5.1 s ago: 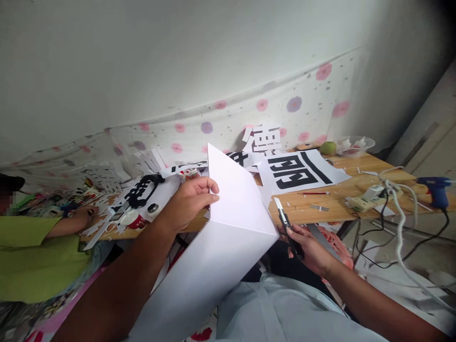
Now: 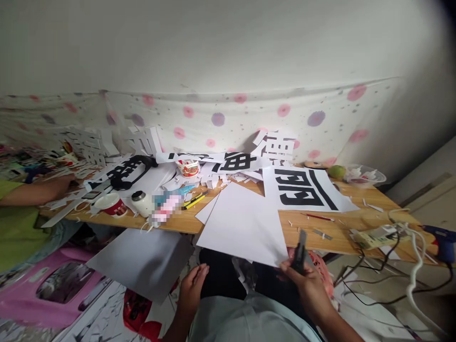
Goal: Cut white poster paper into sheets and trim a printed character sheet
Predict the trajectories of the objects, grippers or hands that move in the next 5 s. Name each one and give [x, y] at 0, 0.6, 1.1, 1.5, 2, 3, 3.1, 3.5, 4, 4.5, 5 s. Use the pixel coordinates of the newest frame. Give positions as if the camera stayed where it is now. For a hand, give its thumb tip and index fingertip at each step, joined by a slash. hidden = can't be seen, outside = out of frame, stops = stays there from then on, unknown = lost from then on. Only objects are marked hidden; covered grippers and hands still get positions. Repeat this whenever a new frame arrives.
black utility knife: [299, 255] [285, 264] [294, 257] [309, 229] [325, 225] [328, 228] stops
square white poster sheet: [244, 224] [236, 223] [236, 224] [236, 221] [238, 221] [245, 229] [245, 229] [244, 235] [247, 247] [252, 240] [251, 237]
square white poster sheet: [232, 219] [232, 219] [233, 220] [234, 219] [235, 221] [241, 225] [242, 227] [242, 230] [247, 239] [252, 239] [251, 237]
right hand: [283, 265]/[287, 265] [275, 276]/[275, 277] [285, 264]/[286, 267] [311, 234]/[309, 240] [327, 231]/[322, 219] [284, 248]/[281, 239] [277, 253]/[281, 238] [282, 254]/[281, 239] [290, 253]/[289, 246] [290, 254]/[292, 253] [287, 253]/[284, 252]

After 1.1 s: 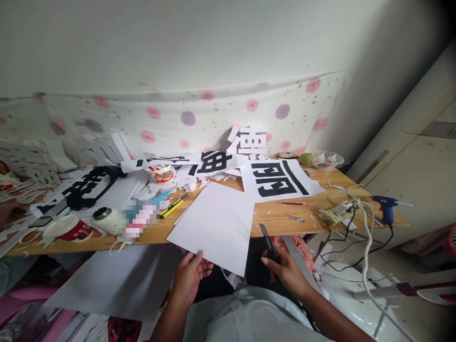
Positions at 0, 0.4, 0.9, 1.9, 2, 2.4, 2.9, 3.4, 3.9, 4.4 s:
black utility knife: [270, 247] [282, 218] [296, 211] stops
square white poster sheet: [216, 226] [215, 222] [217, 223] [225, 229] [225, 229] [225, 236] [228, 247] [232, 238] [231, 236] [228, 236]
square white poster sheet: [213, 222] [213, 221] [215, 223] [221, 226] [222, 227] [223, 231] [228, 238] [233, 237] [232, 235] [229, 233]
left hand: [204, 250]/[203, 256] [202, 243]/[204, 251] [203, 241]/[209, 247] [184, 258]/[192, 256] [176, 247]/[171, 244] [183, 250]/[180, 249] [192, 270]/[196, 275] [195, 263]/[193, 250] [200, 260]/[200, 258] [200, 260]/[199, 257]
right hand: [262, 256]/[266, 258] [283, 222]/[284, 228] [299, 216]/[295, 205] [262, 240]/[261, 232] [256, 246]/[260, 230] [260, 247]/[260, 231] [268, 244]/[268, 237] [268, 245]/[271, 243] [265, 244]/[264, 244] unknown

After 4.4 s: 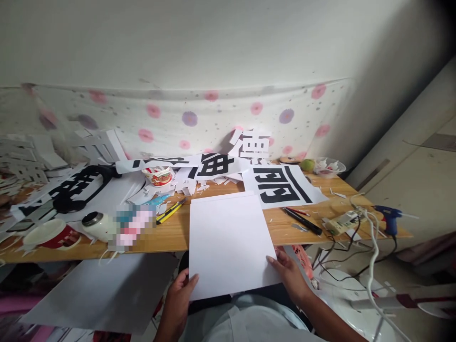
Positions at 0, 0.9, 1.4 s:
square white poster sheet: [230, 245] [229, 254] [253, 253]

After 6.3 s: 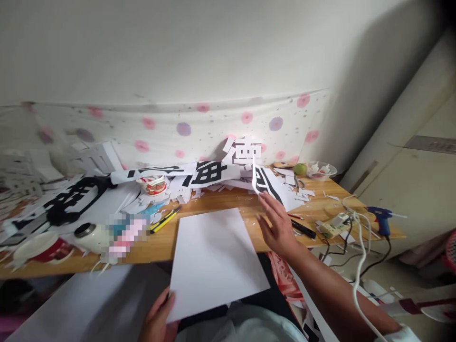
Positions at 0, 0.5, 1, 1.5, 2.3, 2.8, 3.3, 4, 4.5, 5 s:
square white poster sheet: [215, 260] [224, 256] [227, 260] [234, 259] [230, 262] [226, 253] [225, 222] [227, 216] [229, 242] [232, 256]
sheet printed with black character 丽: [267, 188] [234, 247] [232, 259] [238, 255] [234, 255] [228, 247] [228, 219] [230, 210] [231, 238] [234, 249]
left hand: [178, 298]/[177, 285] [189, 274]/[193, 271] [201, 275]/[202, 266] [202, 279]/[204, 270] [203, 275]/[205, 266] [195, 276]/[198, 259] [196, 248]/[198, 234] [199, 225]/[201, 217] [193, 222]/[196, 217] [191, 226]/[195, 225]
right hand: [259, 217]/[258, 198] [265, 331]/[262, 335] [268, 330]/[276, 339] [260, 235]/[261, 222] [256, 235]/[255, 226] [257, 220]/[258, 205] [267, 179]/[270, 166] [263, 173]/[268, 158] [259, 195]/[264, 180] [267, 211]/[269, 201]

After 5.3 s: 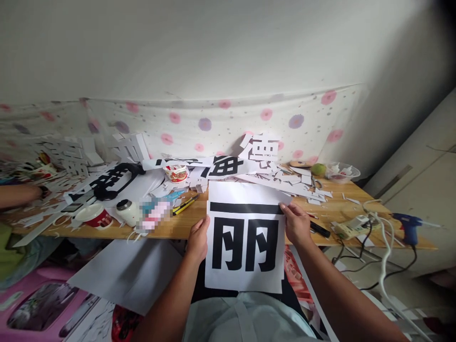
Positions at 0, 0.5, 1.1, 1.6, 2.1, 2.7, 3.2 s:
sheet printed with black character 丽: [247, 237] [247, 241] [248, 247] [245, 246] stops
left hand: [209, 216]/[212, 215] [211, 222]/[215, 223] [217, 222]/[216, 227] [214, 216]/[214, 219] [214, 218]/[211, 223] [212, 222]/[210, 220] [213, 224]/[211, 223]
right hand: [280, 205]/[282, 203] [277, 209]/[277, 206] [278, 216]/[278, 211] [277, 217]/[275, 213] [279, 213]/[276, 214] [278, 217]/[280, 217] [278, 221]/[279, 220]

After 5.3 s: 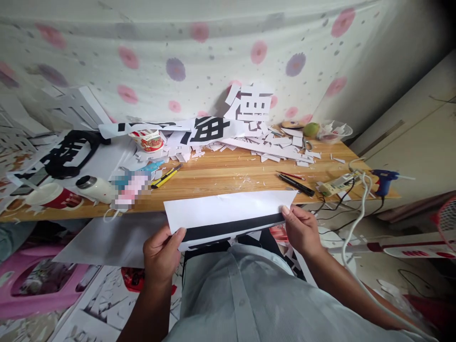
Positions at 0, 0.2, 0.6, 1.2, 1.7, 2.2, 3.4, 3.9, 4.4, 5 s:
sheet printed with black character 丽: [231, 225] [230, 230] [230, 225] [229, 218] [229, 217] [229, 217] [231, 216] [233, 220] [230, 216] [229, 215]
left hand: [184, 230]/[181, 225] [184, 234]/[180, 239] [186, 227]/[179, 239] [184, 219]/[177, 233] [184, 214]/[171, 211] [185, 214]/[196, 209] [229, 208]/[239, 199] [224, 211]/[240, 198] [224, 212]/[238, 198] [223, 210]/[236, 197]
right hand: [282, 212]/[283, 223] [281, 219]/[286, 226] [280, 212]/[288, 219] [277, 202]/[287, 209] [276, 200]/[284, 204] [275, 197]/[273, 197] [255, 206]/[247, 195] [253, 205]/[243, 196] stops

